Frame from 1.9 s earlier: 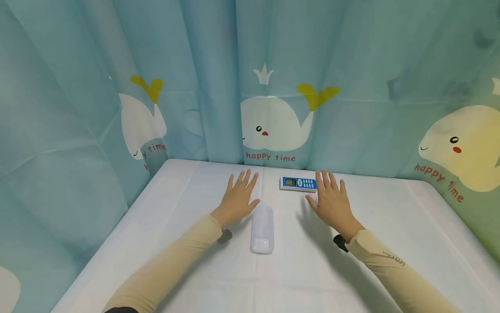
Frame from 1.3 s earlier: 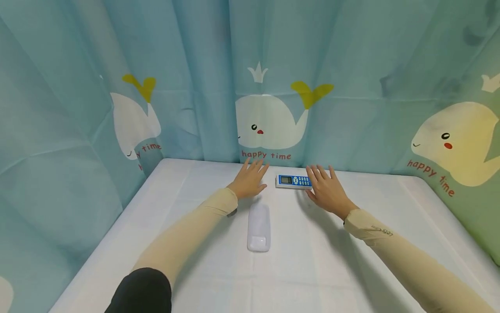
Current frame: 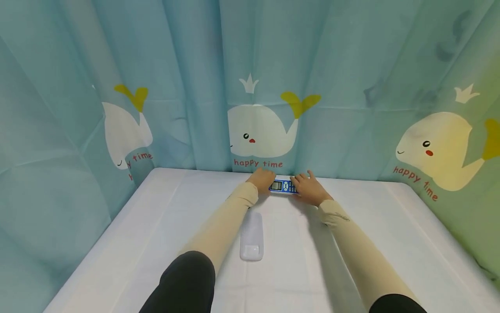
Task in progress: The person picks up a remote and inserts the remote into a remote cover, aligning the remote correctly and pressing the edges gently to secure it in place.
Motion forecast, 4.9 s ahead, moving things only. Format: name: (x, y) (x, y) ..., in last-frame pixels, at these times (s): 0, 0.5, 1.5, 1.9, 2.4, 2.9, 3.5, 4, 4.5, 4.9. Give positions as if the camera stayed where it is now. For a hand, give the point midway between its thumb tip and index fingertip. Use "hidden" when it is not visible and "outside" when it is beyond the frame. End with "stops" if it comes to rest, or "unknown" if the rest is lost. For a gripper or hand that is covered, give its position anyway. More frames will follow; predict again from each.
blue and white remote control: (285, 187) (286, 179) (281, 207) (278, 212) (278, 217) (279, 216) (281, 220) (279, 227) (269, 249) (268, 252)
left hand: (271, 186) (272, 177) (267, 209) (264, 212) (265, 215) (261, 213) (269, 221) (252, 221) (247, 235) (247, 238)
right hand: (293, 187) (295, 182) (291, 207) (287, 213) (286, 215) (289, 214) (286, 221) (283, 230) (272, 251) (271, 253)

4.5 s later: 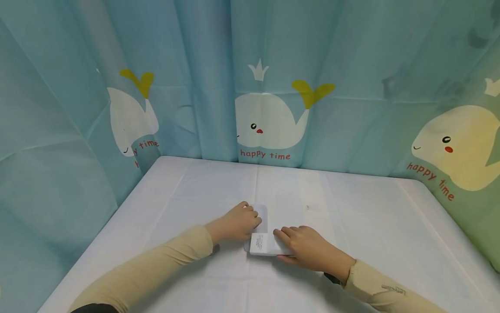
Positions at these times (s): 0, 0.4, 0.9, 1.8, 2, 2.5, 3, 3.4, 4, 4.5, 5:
blue and white remote control: (274, 244) (273, 247) (274, 243) (282, 232) (282, 230) (278, 231) (286, 207) (286, 198) (287, 201) (283, 214) (283, 214)
translucent silicone remote cover: (259, 224) (258, 226) (255, 224) (254, 227) (253, 227) (253, 227) (261, 196) (262, 172) (264, 188) (258, 206) (257, 209)
left hand: (252, 229) (252, 232) (251, 229) (258, 231) (259, 227) (269, 219) (264, 199) (267, 203) (264, 197) (272, 201) (273, 201)
right hand: (277, 246) (276, 248) (276, 245) (284, 235) (283, 233) (282, 232) (294, 211) (294, 205) (293, 204) (293, 214) (290, 213)

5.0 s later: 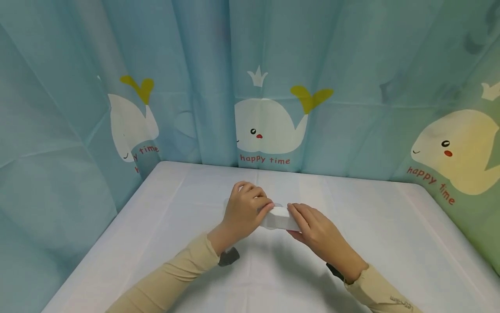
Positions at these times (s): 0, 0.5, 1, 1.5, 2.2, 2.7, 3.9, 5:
blue and white remote control: (283, 218) (285, 200) (284, 199) (283, 215) (283, 200) (281, 203) (278, 210) (281, 213)
translucent silicone remote cover: (256, 213) (262, 178) (263, 184) (262, 203) (263, 183) (265, 194) (262, 206) (265, 205)
right hand: (290, 218) (297, 207) (295, 206) (291, 216) (293, 205) (292, 205) (290, 212) (294, 215)

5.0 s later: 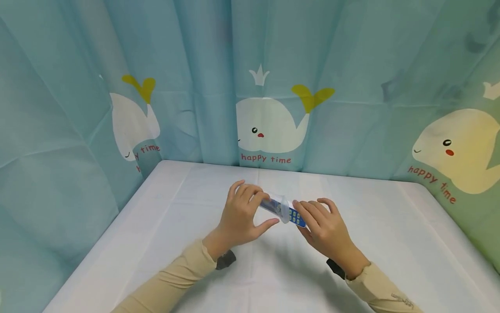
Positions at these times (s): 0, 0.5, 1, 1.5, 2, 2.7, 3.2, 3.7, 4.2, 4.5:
blue and white remote control: (283, 211) (279, 210) (278, 213) (277, 205) (279, 192) (277, 196) (274, 210) (277, 189) (283, 186) (280, 184)
translucent silicone remote cover: (267, 203) (263, 202) (267, 209) (268, 201) (269, 181) (267, 189) (264, 204) (270, 182) (275, 181) (273, 180)
left hand: (274, 213) (285, 219) (270, 209) (268, 200) (277, 209) (274, 206) (275, 200) (277, 197) (283, 208) (281, 204)
right hand: (296, 213) (289, 213) (290, 216) (290, 214) (294, 204) (292, 209) (290, 221) (294, 205) (298, 200) (296, 198)

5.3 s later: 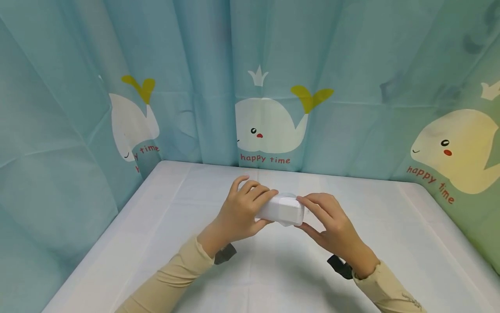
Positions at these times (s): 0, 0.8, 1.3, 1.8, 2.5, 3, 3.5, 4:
blue and white remote control: (275, 208) (272, 214) (269, 213) (282, 183) (279, 189) (273, 202) (273, 212) (268, 215)
translucent silicone remote cover: (270, 207) (267, 211) (262, 210) (278, 180) (275, 187) (271, 202) (273, 212) (269, 215)
left hand: (275, 207) (279, 203) (283, 203) (282, 205) (284, 212) (275, 204) (275, 219) (268, 219)
right hand: (299, 211) (294, 218) (287, 218) (302, 199) (300, 202) (301, 216) (299, 223) (304, 232)

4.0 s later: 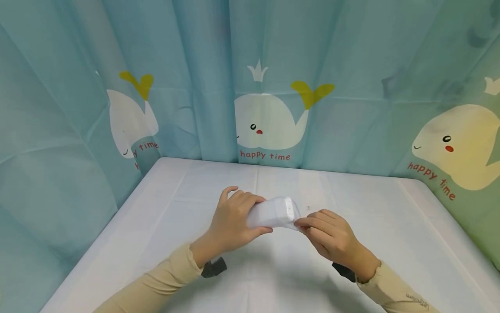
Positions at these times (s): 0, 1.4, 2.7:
blue and white remote control: (267, 213) (266, 218) (282, 217)
translucent silicone remote cover: (269, 213) (266, 218) (280, 218)
right hand: (304, 230) (288, 217) (292, 219)

